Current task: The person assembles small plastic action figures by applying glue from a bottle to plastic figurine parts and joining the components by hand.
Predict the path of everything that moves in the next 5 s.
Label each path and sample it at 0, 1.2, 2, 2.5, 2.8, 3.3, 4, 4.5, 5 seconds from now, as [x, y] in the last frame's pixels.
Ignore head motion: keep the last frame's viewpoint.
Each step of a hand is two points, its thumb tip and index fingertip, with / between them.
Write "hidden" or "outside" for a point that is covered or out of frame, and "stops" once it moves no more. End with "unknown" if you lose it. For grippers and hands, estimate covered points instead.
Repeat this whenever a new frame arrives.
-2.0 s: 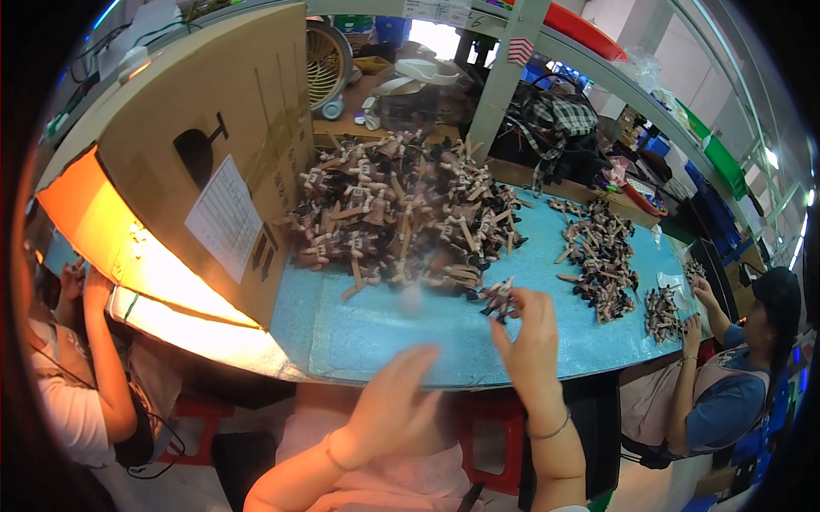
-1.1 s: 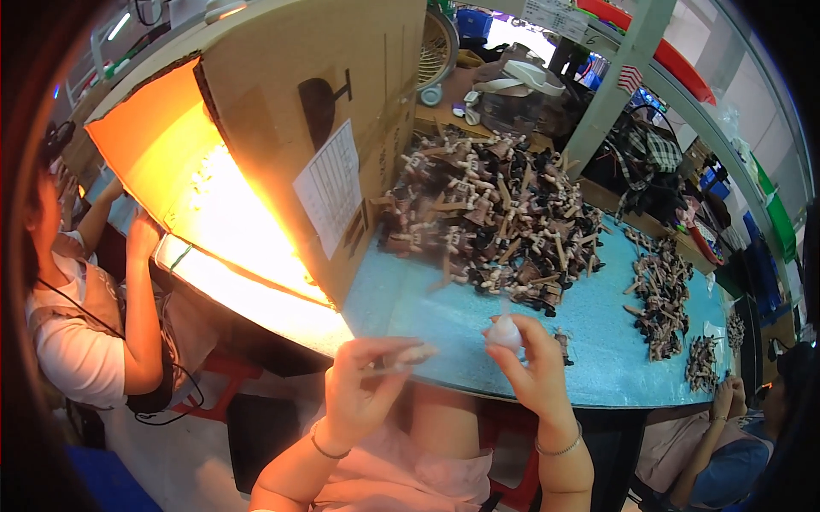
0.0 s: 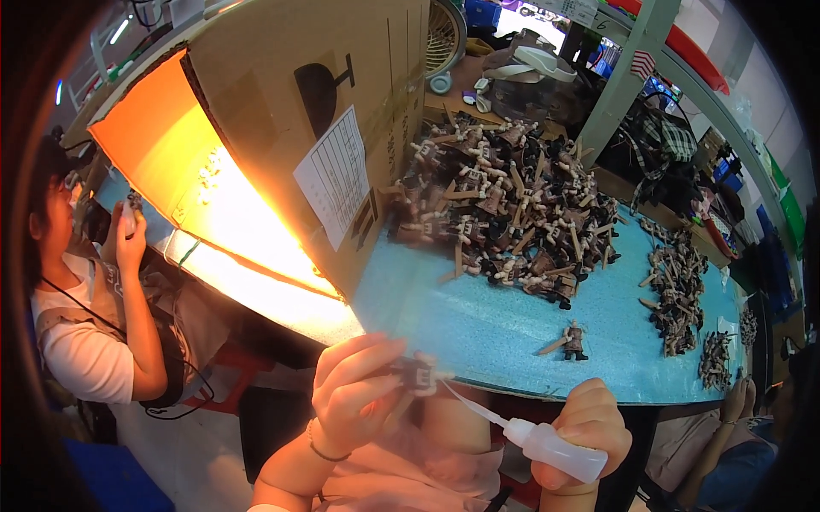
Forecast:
white glue bottle with long nozzle: [553, 449] [563, 445] [564, 430] [566, 428] [518, 311] [510, 301] [498, 294] stops
brown plastic action figure with sword: [418, 374] [417, 371] [415, 373] [413, 372] [381, 366] [325, 363] [234, 375] [306, 369] [387, 388]
small beige figurine part: hidden hidden hidden hidden hidden hidden hidden [351, 348] [414, 382]
left hand: [412, 372]/[390, 375] [418, 386]/[388, 365] [407, 388]/[391, 365] [414, 388]/[381, 367] [389, 383]/[359, 364] [328, 381]/[302, 364] [245, 384]/[225, 373] [304, 385]/[286, 364] [386, 412]/[382, 387]
right hand: [525, 492]/[570, 430] [532, 498]/[572, 427] [552, 481]/[578, 409] [556, 467]/[580, 402] [513, 319]/[527, 303] [509, 311]/[535, 291] [304, 212]/[309, 211] [359, 338]/[360, 324] [423, 378]/[421, 361]

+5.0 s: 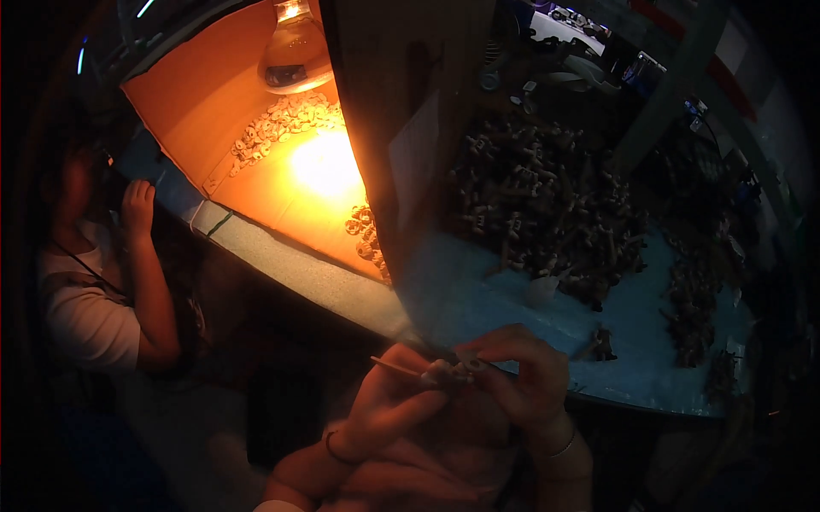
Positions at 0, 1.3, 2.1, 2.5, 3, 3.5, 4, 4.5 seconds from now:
brown plastic action figure with sword: [438, 374] [457, 365] [450, 354] [496, 382] [498, 376] [506, 379] [524, 378] [631, 344]
small beige figurine part: [468, 369] [470, 352] [457, 334] hidden hidden hidden hidden hidden
left hand: [434, 398]/[431, 373] [456, 381]/[433, 365] [458, 371]/[435, 351] [498, 424]/[482, 346] [492, 413]/[478, 344] [490, 410]/[468, 342] [505, 412]/[495, 349] [569, 389]/[586, 345]
right hand: [475, 365]/[479, 348] [485, 376]/[488, 362] [468, 378]/[470, 347] [492, 422]/[494, 344] [482, 409]/[493, 328] [503, 410]/[497, 346] [538, 414]/[526, 349] [620, 359]/[642, 334]

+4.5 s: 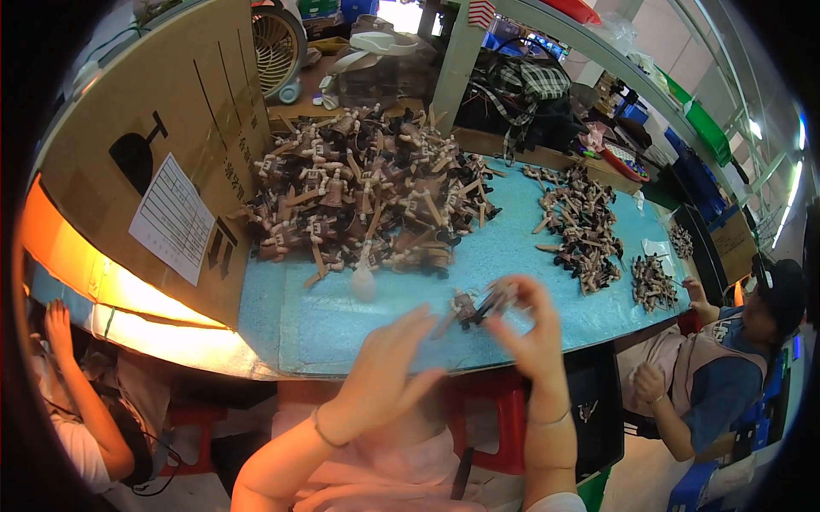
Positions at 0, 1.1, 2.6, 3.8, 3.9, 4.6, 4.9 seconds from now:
white glue bottle with long nozzle: [363, 282] [363, 282] [308, 340] [306, 436] [300, 435] [287, 448] [286, 439]
brown plastic action figure with sword: [463, 310] [356, 375] [190, 394] [192, 397] [191, 397] [203, 400] [194, 400]
left hand: [436, 372]/[430, 321] [364, 381]/[343, 349] [212, 400]/[184, 397] [201, 402]/[185, 403] [201, 402]/[185, 403] [214, 404]/[189, 404] [218, 414]/[189, 403]
right hand: [489, 319]/[507, 284] [384, 346]/[380, 343] [297, 342]/[321, 321] [289, 451]/[299, 433] [285, 452]/[296, 433] [282, 483]/[301, 447] [279, 473]/[300, 441]

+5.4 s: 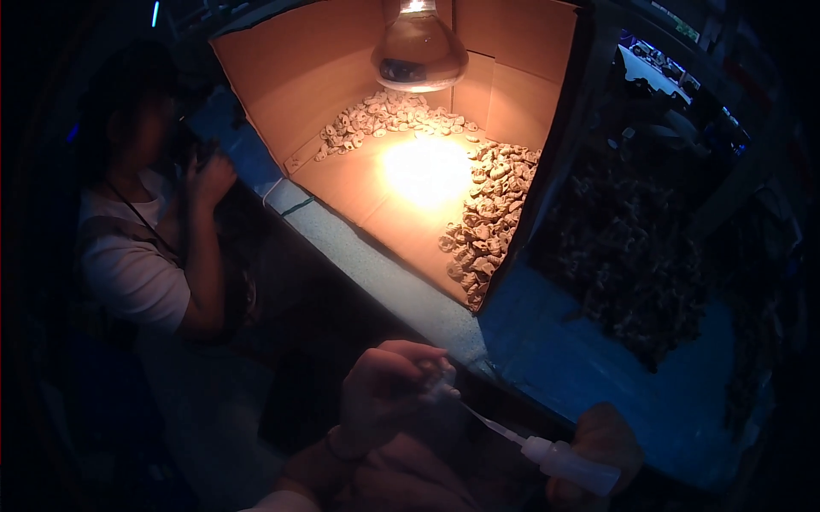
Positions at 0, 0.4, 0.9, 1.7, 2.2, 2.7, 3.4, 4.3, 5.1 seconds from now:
white glue bottle with long nozzle: [570, 466] [579, 466] [563, 461] [612, 358] [611, 347] stops
brown plastic action figure with sword: [437, 380] [437, 384] [431, 385] [417, 374] [349, 355] [352, 361] [447, 393] [483, 392] [511, 396]
small beige figurine part: hidden hidden hidden hidden hidden hidden [469, 377] [495, 381] [504, 372]
left hand: [441, 404]/[411, 367] [428, 406]/[413, 375] [434, 405]/[407, 375] [421, 387]/[401, 359] [369, 369]/[355, 340] [361, 375]/[345, 347] [442, 418]/[458, 392] [486, 406]/[473, 386] [508, 422]/[488, 385]
right hand: [538, 492]/[563, 462] [550, 497]/[573, 455] [536, 489]/[562, 453] [597, 362]/[611, 351] [479, 364]/[483, 347] [450, 236]/[454, 239] [482, 386]/[481, 375] [504, 406]/[508, 398] [494, 403]/[529, 375]

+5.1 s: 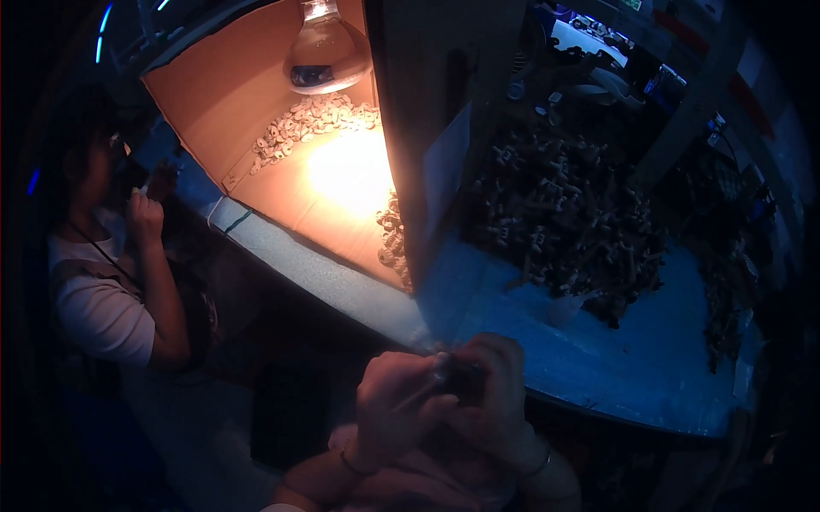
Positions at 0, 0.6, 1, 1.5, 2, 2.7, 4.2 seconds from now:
white glue bottle with long nozzle: [562, 310] [562, 310] [562, 310] [562, 310] [562, 310] [562, 310] [541, 321]
brown plastic action figure with sword: [451, 372] [475, 393] [483, 387] [505, 384] [641, 352] hidden hidden
brown plastic action figure with sword: hidden hidden hidden hidden hidden [512, 310] [494, 320]
left hand: [454, 399]/[426, 364] [488, 435]/[457, 355] [489, 430]/[458, 341] [495, 420]/[482, 346] [512, 376]/[525, 334] [488, 340]/[487, 333] [482, 331]/[490, 309]
right hand: [438, 382]/[462, 348] [466, 435]/[477, 358] [469, 428]/[473, 352] [508, 415]/[497, 355] [628, 367]/[651, 344] [566, 338]/[590, 308] [536, 328]/[535, 312]

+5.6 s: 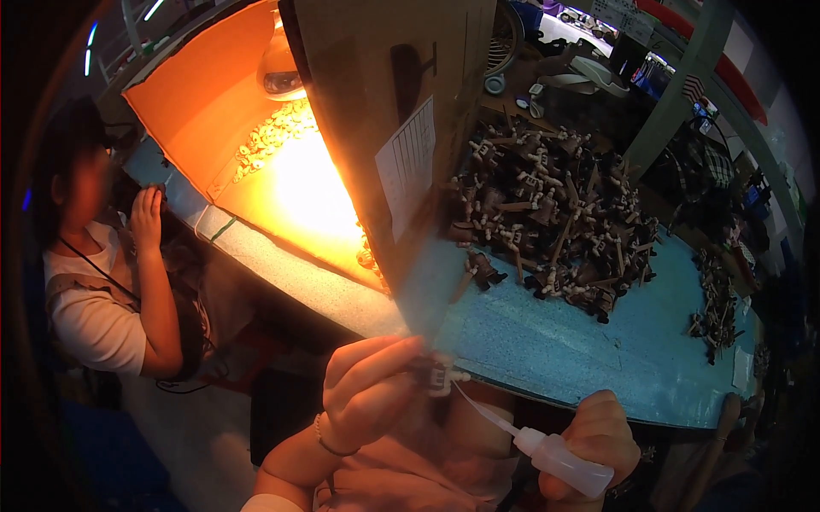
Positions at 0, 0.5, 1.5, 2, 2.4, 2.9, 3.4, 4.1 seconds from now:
white glue bottle with long nozzle: [564, 463] [565, 471] [565, 471] [576, 461] [573, 471] [566, 461] [570, 320] [534, 320]
brown plastic action figure with sword: [437, 374] [435, 375] [428, 381] [420, 383] [420, 384] [421, 379] [399, 365] [301, 351]
left hand: [415, 372]/[402, 380] [409, 372]/[397, 380] [427, 394]/[398, 372] [420, 407]/[390, 371] [419, 405]/[389, 376] [422, 397]/[390, 373] [402, 381]/[378, 363] [315, 360]/[288, 348]
right hand: [525, 497]/[576, 443] [535, 490]/[579, 451] outside/[563, 461] [552, 503]/[588, 439] outside/[577, 453] [534, 498]/[579, 439] [564, 326]/[570, 314] [351, 326]/[344, 302]

